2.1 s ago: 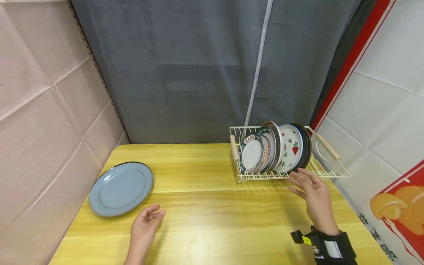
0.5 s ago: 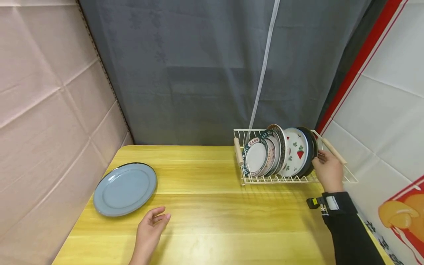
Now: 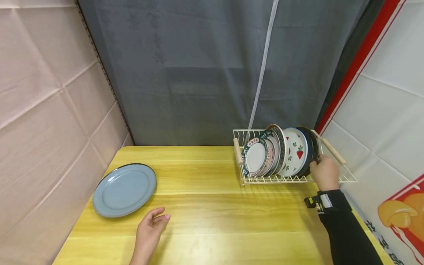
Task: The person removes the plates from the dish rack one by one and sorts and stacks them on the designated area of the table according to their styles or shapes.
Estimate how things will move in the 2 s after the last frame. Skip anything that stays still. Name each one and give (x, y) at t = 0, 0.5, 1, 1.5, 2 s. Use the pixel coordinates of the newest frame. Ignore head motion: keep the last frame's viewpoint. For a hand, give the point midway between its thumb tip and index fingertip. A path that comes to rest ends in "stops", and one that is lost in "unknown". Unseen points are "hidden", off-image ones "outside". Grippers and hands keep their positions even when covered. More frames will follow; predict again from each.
blue blossom plate with yellowish center: (315, 149) (316, 148) (316, 147) (339, 141) hidden
right hand: (320, 164) (325, 162) (341, 152) (377, 151) unknown

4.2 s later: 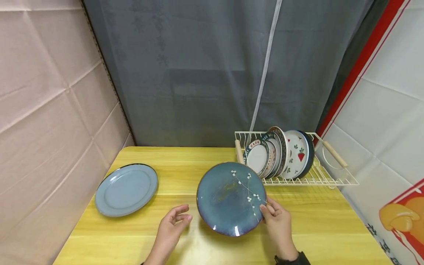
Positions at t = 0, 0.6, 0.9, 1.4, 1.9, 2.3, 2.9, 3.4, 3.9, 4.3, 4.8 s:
blue blossom plate with yellowish center: (231, 199) (219, 208) (217, 210) (216, 212) (215, 210) (212, 207) (181, 192) (149, 188) (129, 191) stops
left hand: (191, 213) (193, 214) (192, 214) (189, 215) (188, 214) (184, 212) (156, 206) (126, 207) (110, 210) stops
right hand: (266, 203) (253, 209) (251, 211) (249, 210) (248, 210) (252, 207) (266, 203) (271, 204) (273, 207) (271, 208) (270, 210)

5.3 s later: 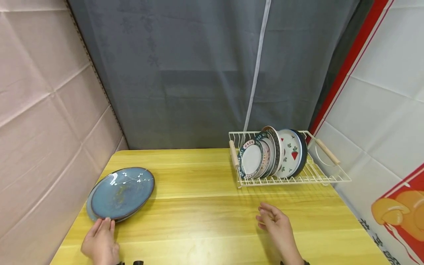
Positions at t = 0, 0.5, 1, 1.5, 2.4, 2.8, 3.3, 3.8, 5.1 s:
left hand: (104, 218) (117, 213) (156, 212) (177, 221) (183, 224) stops
right hand: (264, 210) (264, 210) (264, 209) (265, 207) (298, 182) (316, 164) (318, 155) (312, 154) (335, 148)

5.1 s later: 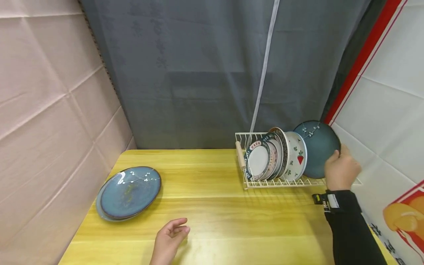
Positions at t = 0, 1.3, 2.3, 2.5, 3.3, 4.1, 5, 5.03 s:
dark blue plate with white blossom branches: (317, 149) (324, 164) (256, 205) (246, 212) (225, 226) (221, 227) (218, 220) (217, 218)
left hand: (188, 226) (188, 226) (193, 224) (194, 224) (199, 227) (195, 230) (191, 225) (190, 224)
right hand: (344, 150) (371, 171) (291, 202) (281, 207) (258, 216) (251, 217) (256, 210) (257, 210)

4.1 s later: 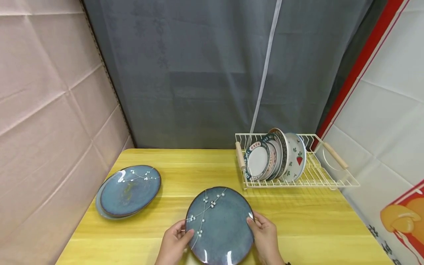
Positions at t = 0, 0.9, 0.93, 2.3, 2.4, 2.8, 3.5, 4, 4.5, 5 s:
dark blue plate with white blossom branches: (220, 226) (217, 219) (216, 217) (136, 191) (134, 191) (130, 191) stops
left hand: (194, 229) (190, 224) (189, 223) (126, 212) (123, 212) (120, 211) (123, 212) (127, 215) (145, 216) (164, 215)
right hand: (250, 216) (255, 210) (256, 210) (264, 211) (263, 212) (263, 213) (263, 214) (261, 215) (262, 215) (265, 212)

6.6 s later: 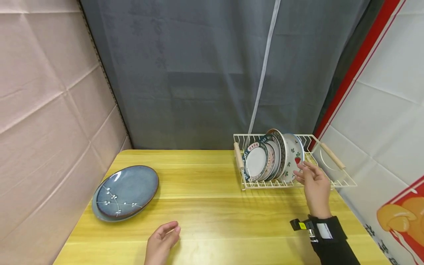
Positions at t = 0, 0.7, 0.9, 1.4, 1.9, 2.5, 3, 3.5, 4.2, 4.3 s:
white watermelon-pattern plate: (293, 158) (293, 158) (293, 158) (294, 158) (295, 155) (325, 147) (335, 149) (298, 168) (248, 197) (243, 200)
left hand: (180, 228) (180, 227) (180, 228) (181, 228) (182, 227) (184, 227) (184, 228) (186, 228) (190, 226) (191, 225)
right hand: (308, 164) (313, 158) (308, 157) (306, 167) (314, 162) (354, 164) (367, 170) (330, 186) (277, 206) (272, 209)

